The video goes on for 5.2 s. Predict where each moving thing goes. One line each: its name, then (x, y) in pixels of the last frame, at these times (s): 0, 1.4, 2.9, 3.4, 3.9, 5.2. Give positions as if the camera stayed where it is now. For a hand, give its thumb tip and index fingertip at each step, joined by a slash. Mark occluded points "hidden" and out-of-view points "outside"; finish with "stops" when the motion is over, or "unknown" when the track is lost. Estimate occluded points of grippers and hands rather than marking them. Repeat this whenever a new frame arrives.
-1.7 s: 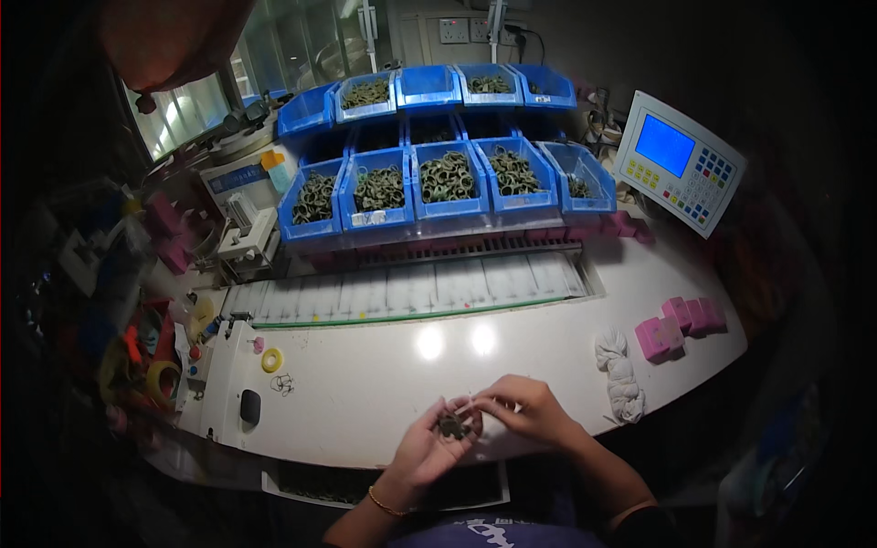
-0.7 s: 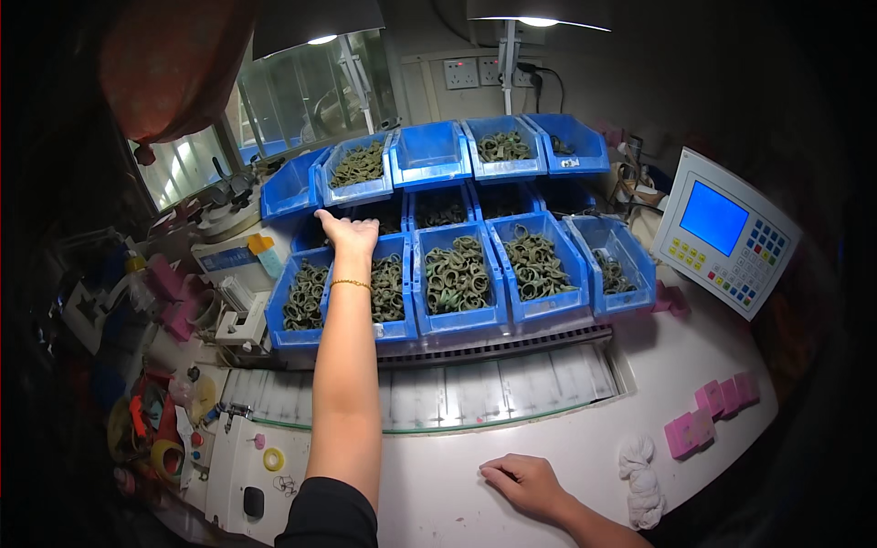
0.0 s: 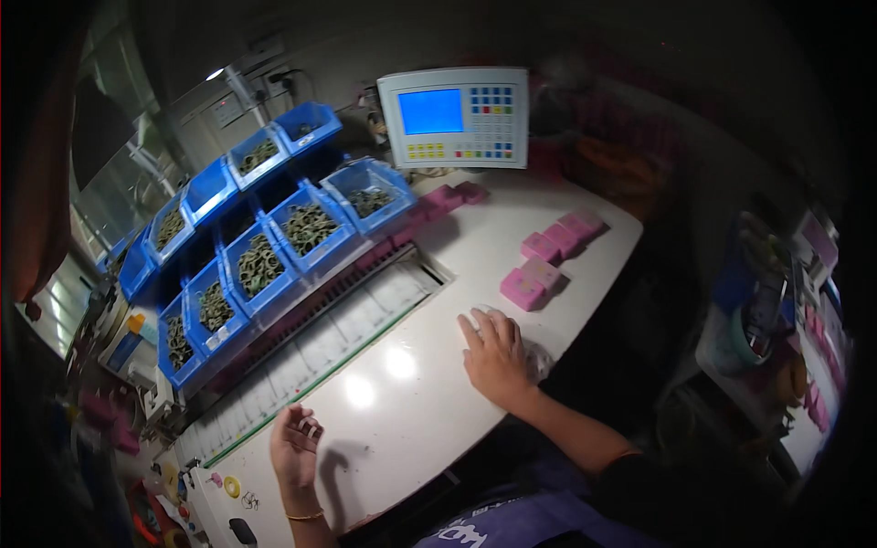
white tied cloth pouch: (514, 345) (591, 237) (477, 316) stops
pink rubber mold block: (522, 289) (506, 298) (279, 430) (269, 433) stops
faded pink rubber mold block: (543, 277) hidden (291, 424) stops
pink rubber mold block: (540, 248) hidden (310, 412) stops
pink rubber mold block: (559, 238) hidden (331, 394) (324, 396) stops
pink rubber mold block: (575, 227) (563, 256) (351, 376) (346, 381) stops
pink rubber mold with yellow cavity: (591, 221) (576, 243) (369, 361) (401, 373) (398, 417) (403, 459)
left hand: (282, 411)/(294, 409) (563, 286)/(536, 248) (327, 430)/(274, 406) (398, 500)/(382, 491) (452, 512)/(447, 500) (433, 465)/(407, 442)
right hand: (466, 353)/(460, 325) (571, 244)/(583, 237) (383, 385)/(355, 339) (416, 395)/(393, 340) (405, 440)/(402, 376) (430, 468)/(404, 436)

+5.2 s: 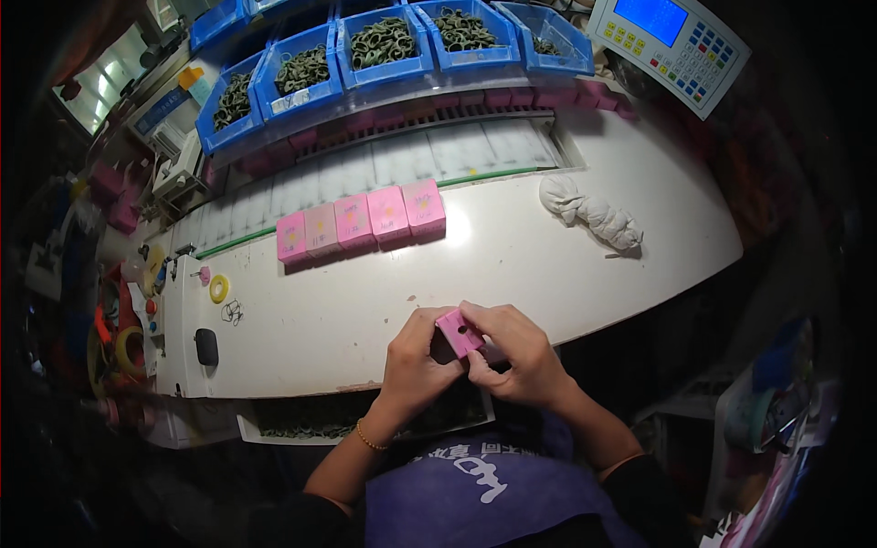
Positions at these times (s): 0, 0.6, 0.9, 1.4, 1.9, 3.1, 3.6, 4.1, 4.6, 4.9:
white tied cloth pouch: (591, 214) (591, 214) (591, 214) (591, 214) (591, 214) (591, 214) (591, 214) (574, 207) (447, 324) (479, 336)
pink rubber mold with yellow cavity: (459, 333) (457, 335) (458, 334) (462, 337) (448, 341) (416, 349) (427, 335) (429, 334) (426, 351) (423, 332)
green wax ring with stem: hidden hidden hidden hidden hidden (465, 252) (475, 253) (486, 255) stops
pink and yellow core plug: hidden hidden hidden hidden hidden (463, 262) (477, 264) (492, 267) stops
left hand: (469, 352)/(455, 313) (476, 351)/(450, 319) (470, 352)/(451, 316) (473, 358)/(454, 319) (459, 355)/(440, 320) (405, 340)/(383, 347) (438, 363)/(398, 293) (455, 389)/(407, 274) (454, 386)/(401, 274) (431, 370)/(429, 294)
right hand: (472, 356)/(468, 304) (471, 355)/(470, 323) (465, 355)/(469, 320) (481, 353)/(482, 312) (486, 326)/(466, 306) (456, 275)/(479, 223) (436, 279)/(426, 238) (585, 228)/(577, 189) (478, 352)/(442, 329) (528, 363)/(487, 327)

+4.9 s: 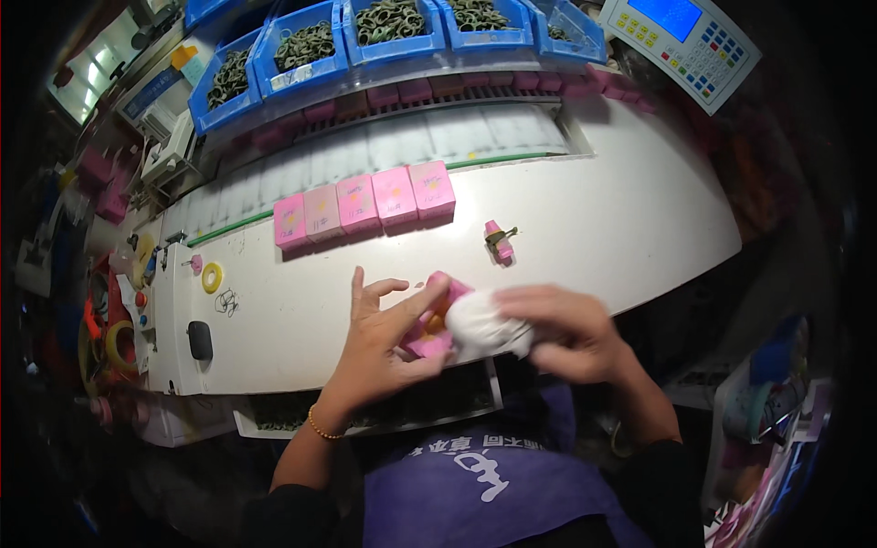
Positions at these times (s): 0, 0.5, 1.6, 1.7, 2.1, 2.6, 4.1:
white tied cloth pouch: (496, 323) (611, 252) stops
pink rubber mold with yellow cavity: (433, 319) (413, 299) stops
green wax ring with stem: (497, 240) (497, 240) (494, 293) (495, 294) (502, 298) (508, 301) (505, 268)
small pink and yellow core plug: (492, 229) (492, 229) (492, 229) (492, 229) (492, 229) (492, 229) (505, 308)
pink and yellow core plug: (503, 252) (503, 252) hidden hidden hidden hidden (477, 325)
left hand: (440, 358)/(441, 278) (411, 339)/(422, 337) (472, 294)/(488, 317) (478, 295)/(489, 321) (483, 300)/(496, 325) (492, 306)/(492, 332) (483, 340)/(477, 313)
right hand: (544, 351)/(505, 314) (511, 265)/(500, 210) (501, 307)/(498, 270) (495, 321)/(490, 284) (503, 325)/(503, 280) (513, 320)/(507, 280) (516, 310)/(504, 293)

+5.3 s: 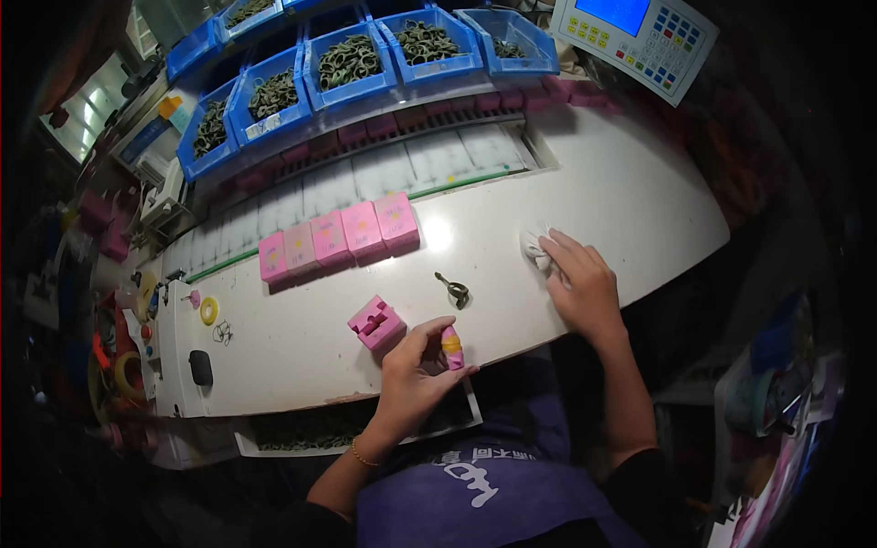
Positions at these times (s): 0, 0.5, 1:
white tied cloth pouch: (555, 258) (498, 388) (551, 267)
right hand: (557, 276)/(546, 234) (509, 378)/(468, 341) (510, 333)/(509, 276)

